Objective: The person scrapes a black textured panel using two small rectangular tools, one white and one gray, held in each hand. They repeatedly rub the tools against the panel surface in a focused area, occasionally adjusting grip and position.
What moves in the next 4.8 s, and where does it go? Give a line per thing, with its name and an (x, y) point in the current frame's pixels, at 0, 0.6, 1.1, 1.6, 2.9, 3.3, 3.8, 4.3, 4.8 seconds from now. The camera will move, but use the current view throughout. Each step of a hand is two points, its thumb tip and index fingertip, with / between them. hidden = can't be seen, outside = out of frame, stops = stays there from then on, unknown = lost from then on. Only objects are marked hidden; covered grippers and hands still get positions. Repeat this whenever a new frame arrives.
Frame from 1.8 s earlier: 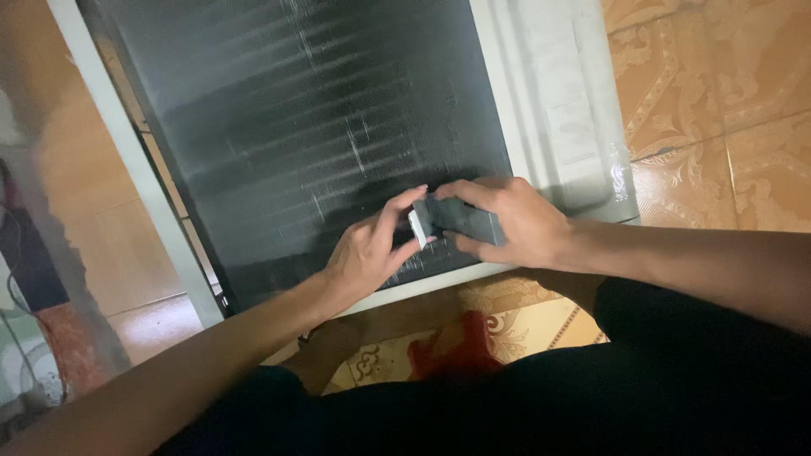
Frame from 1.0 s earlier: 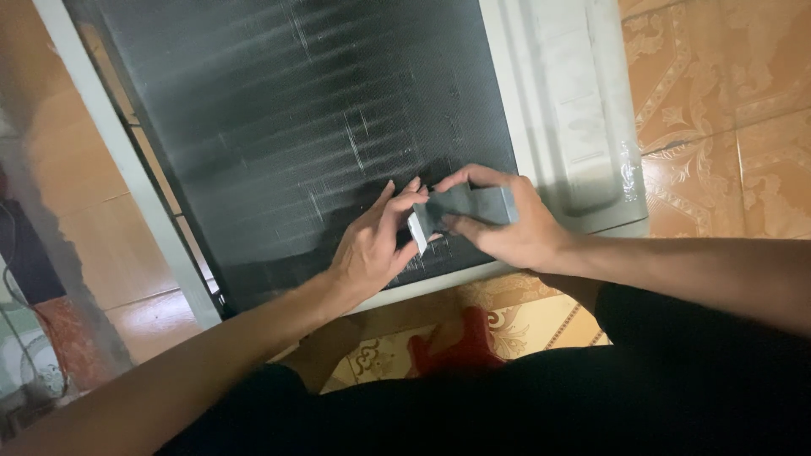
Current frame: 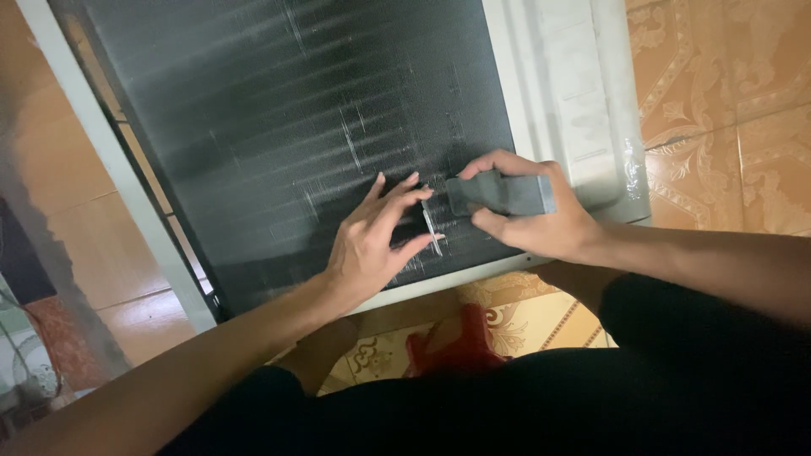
white and gray bent metal strip: (431, 225) (340, 232) (278, 303) (323, 289) (362, 282) (372, 278) stops
dark gray bent metal strip: (501, 195) (539, 163) (491, 174) (513, 230) (469, 250) (455, 248) (457, 249) (453, 254) (448, 251)
left hand: (435, 233)/(428, 196) (383, 215)/(366, 183) (310, 286)/(312, 262) (346, 268)/(342, 253) (379, 258)/(369, 239) (385, 254)/(364, 231) (391, 255)/(366, 230) (392, 256)/(371, 229) (392, 253)/(372, 226)
right hand: (485, 214)/(466, 180) (495, 180)/(490, 139) (474, 190)/(459, 176) (487, 231)/(477, 242) (443, 254)/(431, 233) (429, 248)/(418, 233) (433, 249)/(424, 235) (429, 259)/(421, 237) (427, 252)/(414, 235)

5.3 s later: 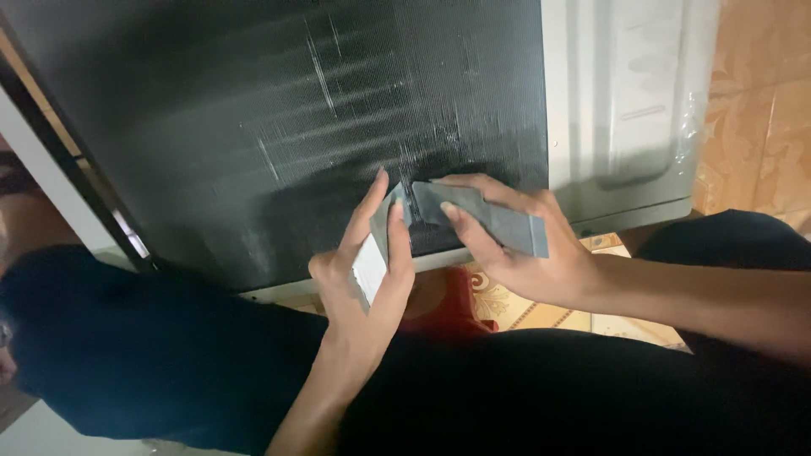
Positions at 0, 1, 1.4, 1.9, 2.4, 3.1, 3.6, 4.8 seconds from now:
white and gray bent metal strip: (379, 246) (385, 248) (384, 248) (381, 251) (383, 252) (395, 257) (400, 258) (369, 253)
dark gray bent metal strip: (480, 218) (475, 217) (471, 223) (468, 226) (471, 228) (474, 231) (520, 211) (501, 216)
left hand: (396, 214)/(377, 179) (403, 215)/(385, 178) (405, 219)/(384, 178) (406, 219)/(391, 179) (408, 221)/(392, 182) (411, 221)/(398, 180) (413, 223)/(391, 182) (396, 223)/(380, 192)
right hand: (455, 216)/(438, 193) (448, 214)/(435, 193) (443, 220)/(429, 196) (440, 225)/(427, 191) (444, 226)/(426, 199) (444, 230)/(426, 197) (480, 219)/(462, 185) (461, 238)/(447, 189)

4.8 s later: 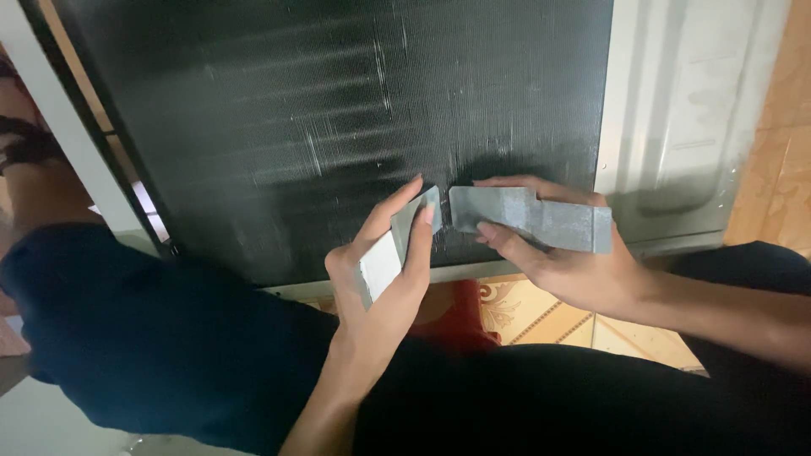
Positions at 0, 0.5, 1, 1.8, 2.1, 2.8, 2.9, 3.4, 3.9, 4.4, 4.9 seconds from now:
white and gray bent metal strip: (397, 247) (398, 237) (400, 237) (405, 239) (405, 240) (401, 245) (404, 246) (414, 252) (419, 248) (396, 254) (413, 243)
dark gray bent metal strip: (531, 218) (531, 220) (527, 220) (504, 218) (496, 221) (495, 234) (495, 234) (492, 238) (536, 224) (612, 166) (606, 191)
left hand: (425, 219)/(413, 185) (427, 201)/(412, 171) (423, 200)/(411, 168) (422, 210)/(417, 174) (423, 211)/(419, 175) (431, 217)/(425, 179) (431, 219)/(425, 179) (434, 220)/(429, 178) (433, 222)/(423, 174) (425, 216)/(408, 178) (455, 224)/(445, 193)
right hand: (489, 238)/(477, 188) (492, 237)/(481, 191) (493, 239)/(479, 193) (476, 230)/(462, 187) (472, 232)/(457, 180) (468, 238)/(453, 192) (469, 239)/(454, 193) (466, 242)/(450, 194) (497, 252)/(476, 186) (549, 190)/(558, 124) (558, 224)/(553, 154)

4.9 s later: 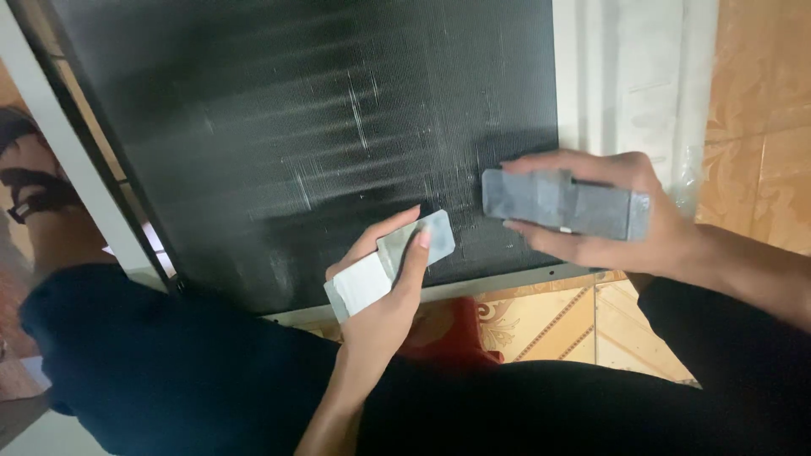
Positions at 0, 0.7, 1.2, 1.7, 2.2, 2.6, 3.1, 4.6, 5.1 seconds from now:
white and gray bent metal strip: (388, 263) (398, 245) (399, 241) (406, 241) (420, 244) (419, 249) (429, 246) (326, 264) (269, 303)
dark gray bent metal strip: (565, 204) (521, 216) (513, 214) (511, 214) (493, 225) (495, 224) (503, 244) (498, 258) (521, 194)
left hand: (426, 243)/(416, 215) (424, 220)/(417, 198) (427, 216)/(420, 190) (428, 215)/(419, 187) (434, 217)/(424, 186) (438, 224)/(428, 188) (444, 220)/(434, 184) (362, 249)/(348, 223) (289, 279)/(286, 264)
right hand: (527, 237)/(512, 172) (495, 245)/(473, 190) (491, 241)/(466, 193) (491, 244)/(464, 191) (482, 245)/(458, 186) (472, 237)/(454, 194) (475, 253)/(456, 205) (471, 276)/(456, 235) (480, 209)/(462, 155)

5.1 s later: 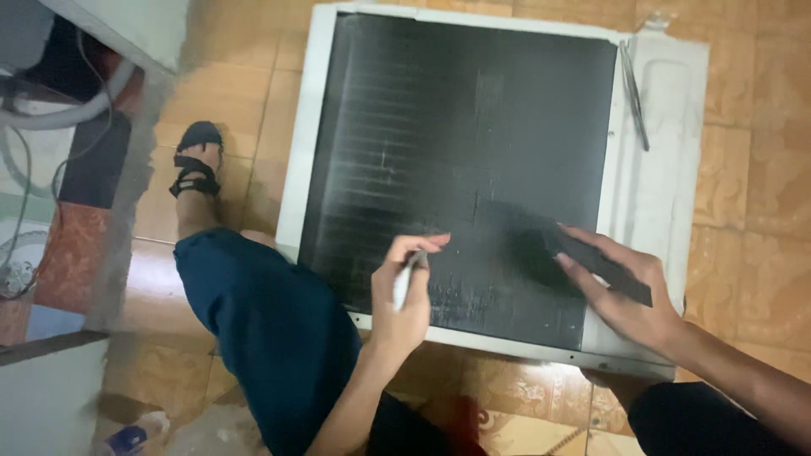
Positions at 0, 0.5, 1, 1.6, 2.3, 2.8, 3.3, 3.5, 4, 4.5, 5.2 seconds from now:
white and gray bent metal strip: (407, 277) (371, 258) (385, 276) (383, 290) (412, 286) (416, 291) (419, 294) (419, 295) (419, 298) (424, 295) (426, 294)
dark gray bent metal strip: (598, 265) (573, 249) (558, 288) (555, 282) (500, 311) (494, 309) (493, 307) (491, 306) (478, 307) stops
left hand: (424, 268)/(436, 252) (389, 229)/(388, 223) (358, 233)/(404, 252) (416, 291)/(405, 281) (434, 276)/(435, 273) (440, 283)/(440, 280) (445, 289)/(439, 280) (445, 290)/(439, 279) (442, 293)/(439, 283) (444, 287)/(442, 277) (446, 284)/(445, 272)
right hand: (566, 268)/(562, 230) (535, 245)/(531, 273) (521, 300)/(546, 299) (535, 263)/(516, 269) (481, 337)/(498, 296) (480, 331)/(491, 294) (479, 326)/(496, 294) (479, 327)/(493, 295) (474, 320)/(483, 290) (471, 318)/(484, 290) (473, 326)/(482, 289)

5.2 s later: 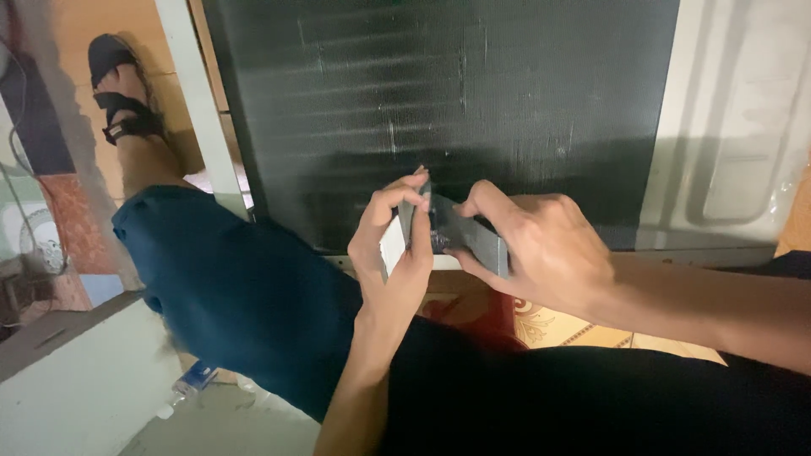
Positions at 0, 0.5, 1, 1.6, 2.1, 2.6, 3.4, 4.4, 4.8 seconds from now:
white and gray bent metal strip: (402, 233) (402, 232) (403, 231) (408, 233) (416, 242) (417, 249) (392, 235) (370, 262) (366, 263)
dark gray bent metal strip: (470, 236) (469, 237) (469, 239) (472, 240) (477, 241) (469, 264) (553, 199) (515, 231) (509, 218)
left hand: (428, 213)/(420, 202) (429, 211)/(422, 201) (428, 211)/(424, 199) (432, 221)/(427, 191) (441, 224)/(438, 197) (438, 231)/(438, 197) (416, 219)/(407, 196) (396, 235)/(383, 203) (390, 236)/(379, 202)
right hand: (471, 255)/(475, 210) (468, 255)/(474, 214) (465, 254)/(473, 213) (465, 257)/(467, 208) (467, 255)/(450, 203) (461, 265)/(448, 219) (533, 214)/(537, 209) (508, 248)/(504, 241) (513, 235)/(503, 230)

